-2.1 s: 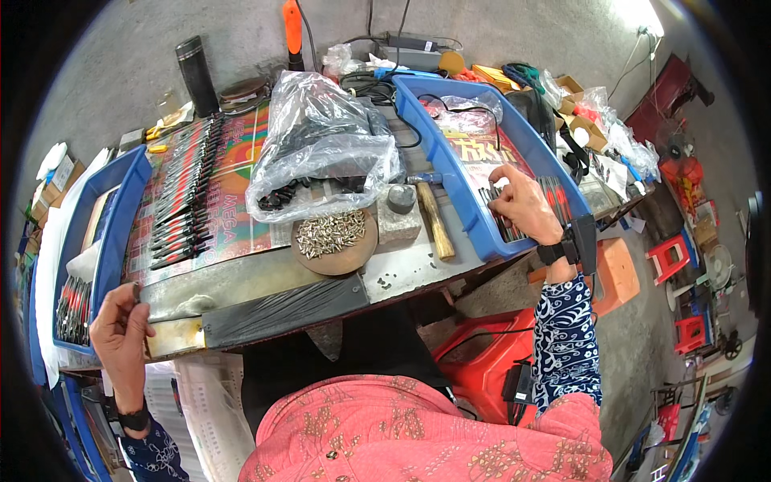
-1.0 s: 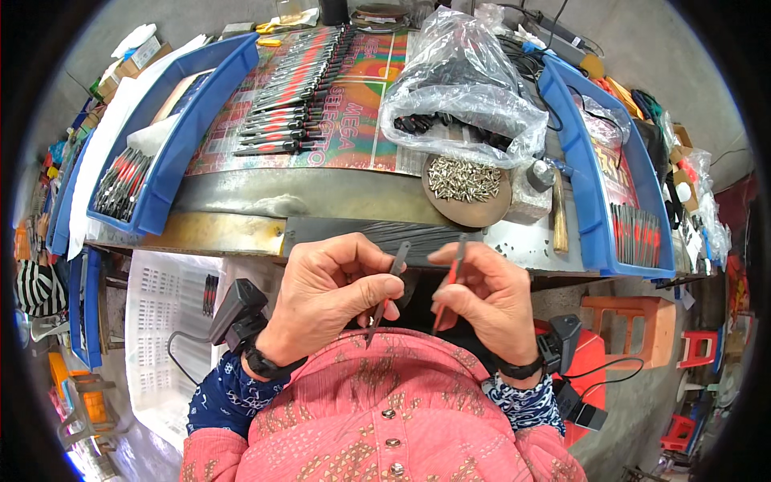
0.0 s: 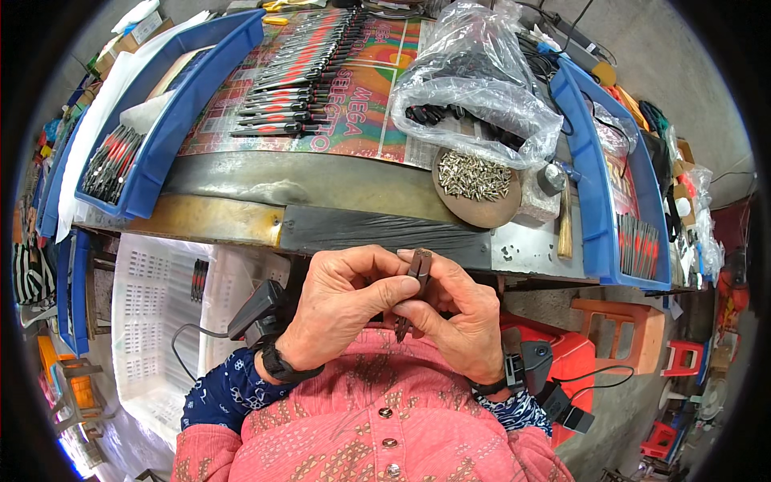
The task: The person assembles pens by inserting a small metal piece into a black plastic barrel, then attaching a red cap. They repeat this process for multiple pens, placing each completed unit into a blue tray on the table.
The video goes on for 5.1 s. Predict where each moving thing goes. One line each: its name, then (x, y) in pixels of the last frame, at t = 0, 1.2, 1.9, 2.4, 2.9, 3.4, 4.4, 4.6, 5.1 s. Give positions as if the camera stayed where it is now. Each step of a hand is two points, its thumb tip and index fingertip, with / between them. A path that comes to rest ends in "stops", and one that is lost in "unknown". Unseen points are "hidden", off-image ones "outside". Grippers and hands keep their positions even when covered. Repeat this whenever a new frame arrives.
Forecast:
black and red metal compass leg: (408, 293) (433, 191) (434, 155) (404, 249) (388, 223) (370, 225) stops
gray and red metal compass leg: (416, 295) (441, 194) (442, 160) (409, 253) (394, 226) (372, 229) stops
left hand: (411, 282)/(411, 276) (444, 160)/(443, 161) (445, 122)/(445, 126) (423, 230)/(425, 222) (408, 234)/(404, 209) (389, 230)/(385, 210) stops
right hand: (397, 301)/(404, 247) (419, 192)/(421, 140) (421, 151)/(419, 121) (438, 214)/(432, 202) (420, 210)/(417, 195) (469, 135)/(469, 126) (455, 95)/(460, 92) (482, 109)/(471, 99) (499, 111)/(499, 93)

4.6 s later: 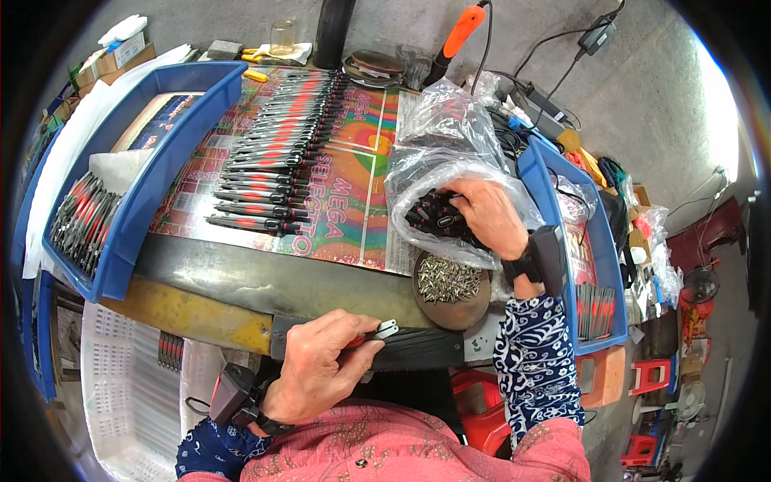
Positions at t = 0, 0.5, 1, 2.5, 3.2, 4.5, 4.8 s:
black and red metal compass leg: (361, 336) (362, 336) (370, 356) (380, 393) (373, 397) (383, 401) (386, 397)
gray and red metal compass leg: (364, 340) (364, 339) (372, 361) (382, 395) (375, 400) (384, 404) (387, 399)
black plastic compass head with red ring: hidden (481, 207) (467, 328) (411, 384) (399, 391) (409, 396) (416, 389)
left hand: (375, 345)/(375, 324) (377, 342)/(376, 324) (382, 363)/(383, 344) (386, 399)/(393, 383) (379, 405)/(383, 389) (394, 405)/(396, 388) (395, 396)/(401, 383)
right hand: (456, 200)/(446, 189) (477, 212)/(477, 193) (453, 333)/(450, 314) (414, 386)/(405, 371) (396, 398)/(394, 378) (413, 403)/(406, 386) (416, 396)/(412, 378)

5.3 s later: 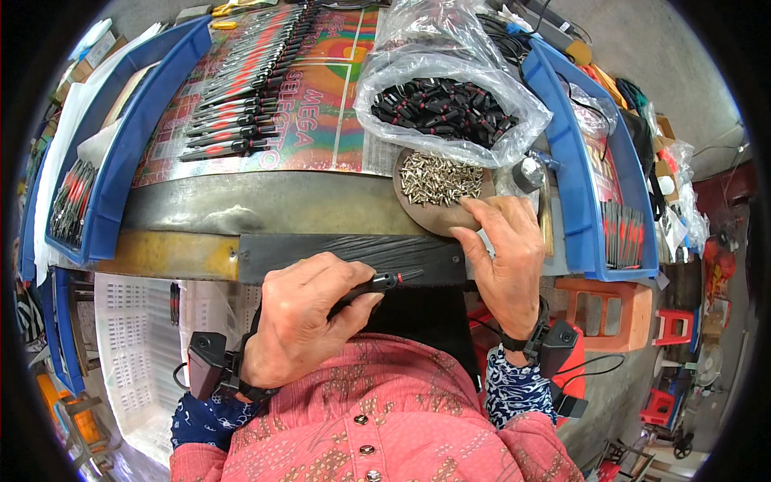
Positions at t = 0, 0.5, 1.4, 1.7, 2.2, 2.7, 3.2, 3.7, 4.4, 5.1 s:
black and red metal compass leg: (349, 294) (344, 293) (348, 307) (354, 312) hidden hidden hidden hidden hidden hidden
gray and red metal compass leg: (351, 298) (346, 297) (349, 311) (356, 315) hidden hidden hidden hidden hidden hidden
black plastic compass head with red ring: (388, 281) (381, 281) (384, 294) (391, 299) (388, 305) (390, 304) (386, 303) (393, 297) (393, 291) (377, 273)
small silver pin: hidden hidden (442, 257) (416, 284) (398, 298) (397, 296) hidden hidden hidden hidden
left hand: (367, 291)/(370, 275) (359, 292)/(359, 275) (367, 310)/(362, 290) (371, 319)/(366, 299) (375, 322)/(369, 306) (372, 319)/(374, 300) (370, 320)/(373, 298) (373, 315)/(372, 292) (374, 306)/(379, 287) (357, 291)/(356, 268)
right hand: (454, 230)/(469, 201) (443, 238)/(463, 203) (445, 262)/(452, 256) (424, 282)/(431, 272) (404, 297)/(401, 288) (401, 297)/(401, 286) (397, 306)/(403, 296) (397, 304)/(403, 274) (402, 288)/(403, 286) (444, 235)/(468, 198)

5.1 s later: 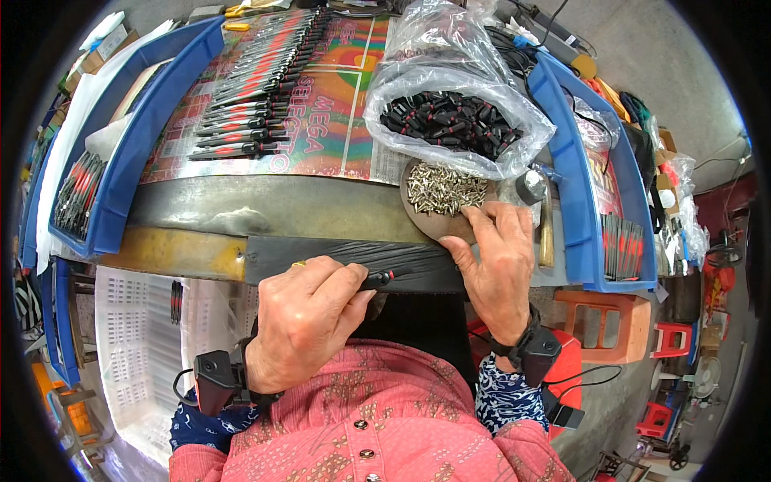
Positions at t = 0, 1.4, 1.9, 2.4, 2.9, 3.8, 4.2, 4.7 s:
black plastic compass head with red ring: (381, 278) (388, 302) (384, 300) (389, 299) (393, 314) (387, 305) stops
small silver pin: hidden hidden hidden (391, 300) (396, 316) (390, 309) hidden hidden
left hand: (360, 296)/(361, 273) (374, 321)/(367, 305) (374, 314)/(369, 301) (371, 314)/(368, 297) (371, 326)/(374, 307) (366, 317)/(370, 300) stops
right hand: (447, 244)/(472, 208) (400, 305)/(410, 299) (396, 304)/(403, 298) (397, 304)/(401, 280) (401, 314)/(386, 301) (395, 308)/(381, 287) (392, 300)/(384, 294) (396, 296)/(384, 287)

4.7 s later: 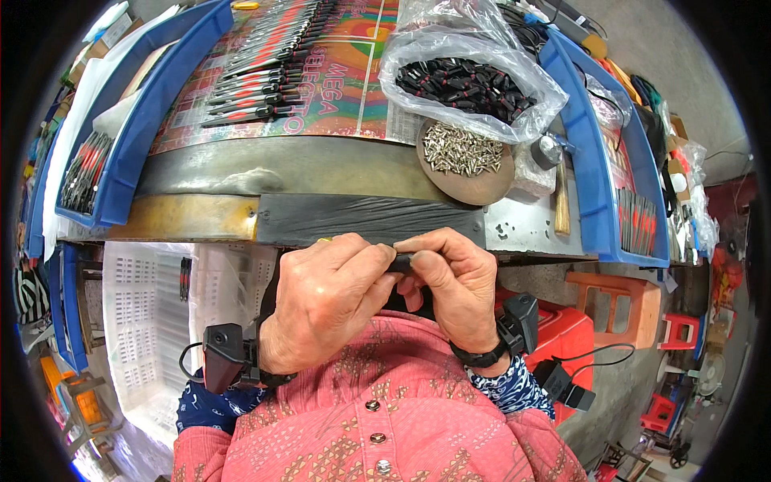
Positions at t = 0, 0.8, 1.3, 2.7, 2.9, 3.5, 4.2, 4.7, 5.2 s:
black plastic compass head with red ring: (401, 263) (399, 263) (399, 262) (280, 66) (282, 63) hidden hidden hidden hidden
left hand: (384, 275)/(387, 257) (384, 276)/(389, 259) (383, 277)/(389, 260) (263, 77)/(270, 60) (267, 76)/(274, 61) (186, 101)/(191, 92) (111, 157)/(111, 156) (101, 158)/(100, 156) (85, 147)/(86, 141)
right hand: (413, 253)/(400, 245) (409, 253)/(403, 253) (409, 254)/(404, 253) (439, 226)/(440, 217) (441, 227)/(443, 218) (454, 216)/(452, 210) (450, 221)/(446, 218) (578, 213)/(578, 210) (615, 192)/(612, 186)

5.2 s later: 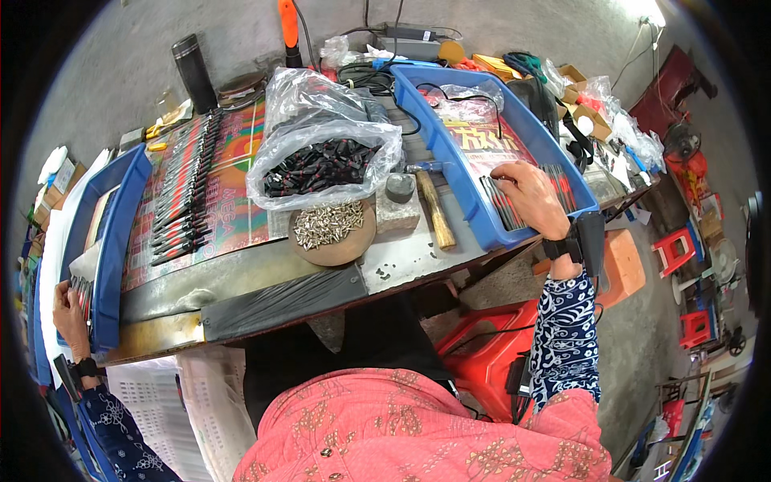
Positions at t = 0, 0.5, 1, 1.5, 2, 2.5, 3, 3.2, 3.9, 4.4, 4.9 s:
black and red metal compass leg: hidden (81, 280) (129, 290) (206, 311) (268, 340) (283, 340) (284, 341) (288, 340) (281, 330) (249, 286) (237, 244)
gray and red metal compass leg: hidden hidden (501, 194) (501, 191) (327, 324) (299, 337) (302, 338) (302, 338) (297, 329) (266, 282) (244, 244)
left hand: (69, 289)/(68, 283) (81, 280)/(81, 266) (126, 284)/(126, 269) (206, 303)/(201, 284) (267, 329)/(270, 323) (284, 332)/(281, 331) (284, 332)/(280, 331) (287, 331)/(284, 333) (278, 315)/(281, 318) (243, 263)/(252, 266) (228, 216)/(235, 217)
right hand: (501, 179)/(497, 174) (491, 185)/(486, 174) (496, 198)/(503, 200) (493, 186)/(500, 183) (321, 336)/(309, 295) (293, 351)/(280, 298) (298, 352)/(283, 305) (298, 353)/(284, 304) (290, 341)/(274, 289) (254, 294)/(243, 242) (226, 251)/(218, 203)

